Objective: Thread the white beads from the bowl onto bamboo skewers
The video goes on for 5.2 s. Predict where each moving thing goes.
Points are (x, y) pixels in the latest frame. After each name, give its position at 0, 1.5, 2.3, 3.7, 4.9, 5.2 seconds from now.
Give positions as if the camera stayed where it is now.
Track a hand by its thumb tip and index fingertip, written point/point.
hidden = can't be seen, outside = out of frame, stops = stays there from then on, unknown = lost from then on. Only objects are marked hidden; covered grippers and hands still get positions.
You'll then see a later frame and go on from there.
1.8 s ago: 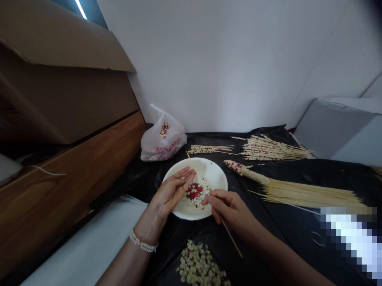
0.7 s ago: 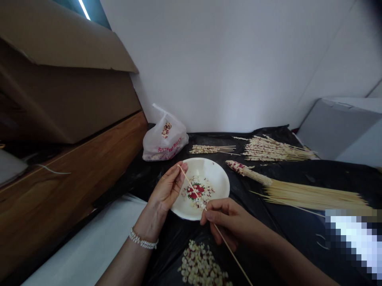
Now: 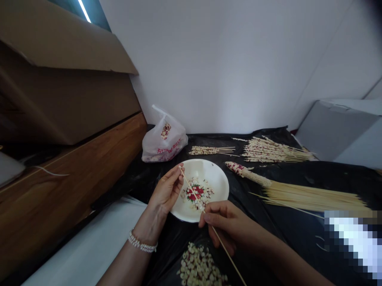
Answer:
bamboo skewer: (211, 224) (210, 223) (210, 225) (216, 209) stops
left hand: (181, 171)/(181, 164) (182, 170)/(182, 164) (179, 169)/(179, 167) (207, 187)/(207, 189) (191, 175)/(195, 170) (188, 170)/(190, 176)
right hand: (200, 213)/(199, 227) (200, 213)/(199, 226) (198, 216)/(199, 228) (207, 200)/(206, 212) (206, 199)/(203, 209) (206, 200)/(203, 210)

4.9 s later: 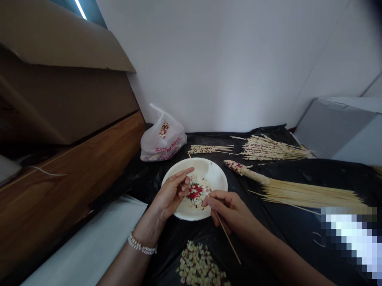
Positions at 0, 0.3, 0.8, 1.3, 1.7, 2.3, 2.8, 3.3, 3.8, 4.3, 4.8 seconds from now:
bamboo skewer: (214, 208) (214, 209) (212, 211) (208, 223) (207, 224) (206, 224) (205, 225) (205, 225) (206, 225) (210, 216) (212, 209)
left hand: (190, 174)/(193, 169) (186, 169)/(188, 175) (182, 171)/(184, 165) (179, 170)/(179, 165) (179, 170)/(178, 165) (179, 170)/(178, 165) (182, 169)/(180, 166) (175, 167)/(176, 165) (177, 168)/(178, 166) (185, 171)/(187, 169) (201, 181)/(199, 187)
right hand: (204, 198)/(202, 208) (204, 198)/(201, 208) (203, 202)/(201, 213) (198, 215)/(197, 227) (196, 216)/(196, 228) (196, 215)/(195, 228) (197, 215)/(195, 228) (194, 217)/(195, 228) (194, 217)/(196, 228) (199, 211)/(201, 221) (204, 202)/(206, 214)

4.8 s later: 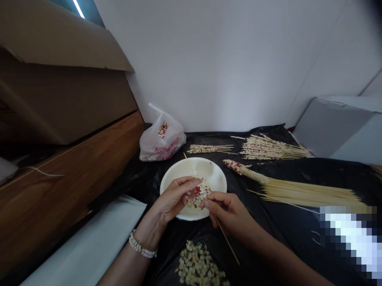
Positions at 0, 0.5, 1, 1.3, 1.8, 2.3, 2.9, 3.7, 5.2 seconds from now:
bamboo skewer: (211, 209) (214, 206) (212, 207) (211, 208) (207, 223) (203, 226) (203, 226) (204, 225) (206, 220)
left hand: (200, 181)/(198, 186) (193, 185)/(196, 172) (190, 181)/(190, 168) (184, 174)/(186, 168) (179, 170)/(179, 165) (178, 169)/(178, 164) (179, 169)/(179, 164) (174, 167)/(178, 164) (181, 170)/(184, 168)
right hand: (202, 202)/(205, 214) (204, 197)/(204, 208) (203, 198)/(203, 210) (202, 200)/(202, 211) (194, 213)/(195, 224) (193, 218)/(192, 229) (193, 216)/(191, 227) (192, 217)/(193, 228) (197, 215)/(201, 228)

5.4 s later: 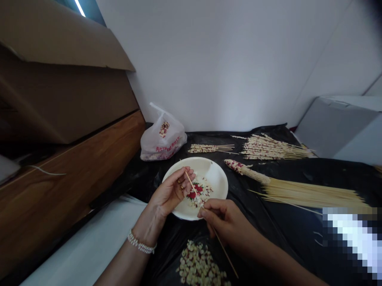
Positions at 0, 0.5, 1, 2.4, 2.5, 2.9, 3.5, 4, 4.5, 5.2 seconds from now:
bamboo skewer: (209, 218) (209, 215) (207, 222) (206, 225) (207, 224) (210, 216) stops
left hand: (185, 171)/(188, 169) (184, 169)/(189, 168) (181, 169)/(182, 164) (177, 168)/(177, 161) (177, 168)/(176, 161) (175, 167)/(177, 163) (174, 165)/(178, 164) (176, 166)/(179, 164) (177, 165)/(176, 162) (173, 165)/(174, 162)
right hand: (200, 212)/(205, 226) (200, 211)/(204, 222) (195, 213)/(197, 224) (194, 218)/(195, 229) (195, 218)/(195, 228) (202, 211)/(203, 225) (206, 208)/(203, 221) (205, 209)/(208, 224) (204, 208)/(203, 222) (203, 209)/(203, 225)

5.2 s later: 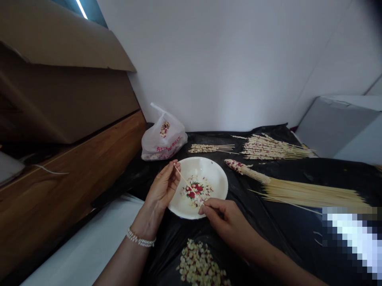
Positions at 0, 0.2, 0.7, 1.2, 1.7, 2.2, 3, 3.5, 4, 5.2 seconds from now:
bamboo skewer: (210, 214) (210, 214) (210, 213) (211, 212) (213, 204) (214, 203) (215, 202) (215, 202) (213, 205) (211, 214)
left hand: (174, 165)/(175, 161) (173, 165)/(174, 161) (176, 167)/(177, 162) (179, 167)/(181, 165) (200, 182)/(201, 182) (202, 188)/(202, 184) (212, 210)/(207, 213) (201, 181)/(195, 192) (184, 178)/(186, 168) (187, 180)/(188, 165)
right hand: (203, 208)/(203, 223) (203, 208)/(204, 223) (203, 207)/(206, 223) (204, 206)/(208, 221) (206, 202)/(211, 217) (207, 197)/(212, 213) (208, 197)/(213, 213) (207, 197)/(212, 210) (205, 199)/(209, 214) (201, 205)/(200, 216)

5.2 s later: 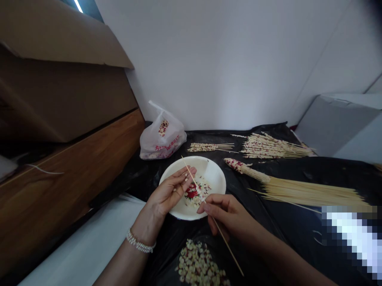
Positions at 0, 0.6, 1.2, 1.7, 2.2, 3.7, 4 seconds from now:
bamboo skewer: (211, 214) (211, 216) (209, 219) stops
handful of white beads: (181, 181) (176, 180) (179, 166) stops
left hand: (186, 179)/(188, 164) (181, 175)/(180, 161) (179, 171)/(179, 161) (177, 169)/(175, 159) (178, 170)/(177, 161) (174, 165)/(175, 164) (175, 165)/(175, 165)
right hand: (201, 204)/(199, 215) (199, 207)/(200, 219) (197, 209)/(197, 220) (196, 214)/(194, 224) (195, 214)/(195, 225) stops

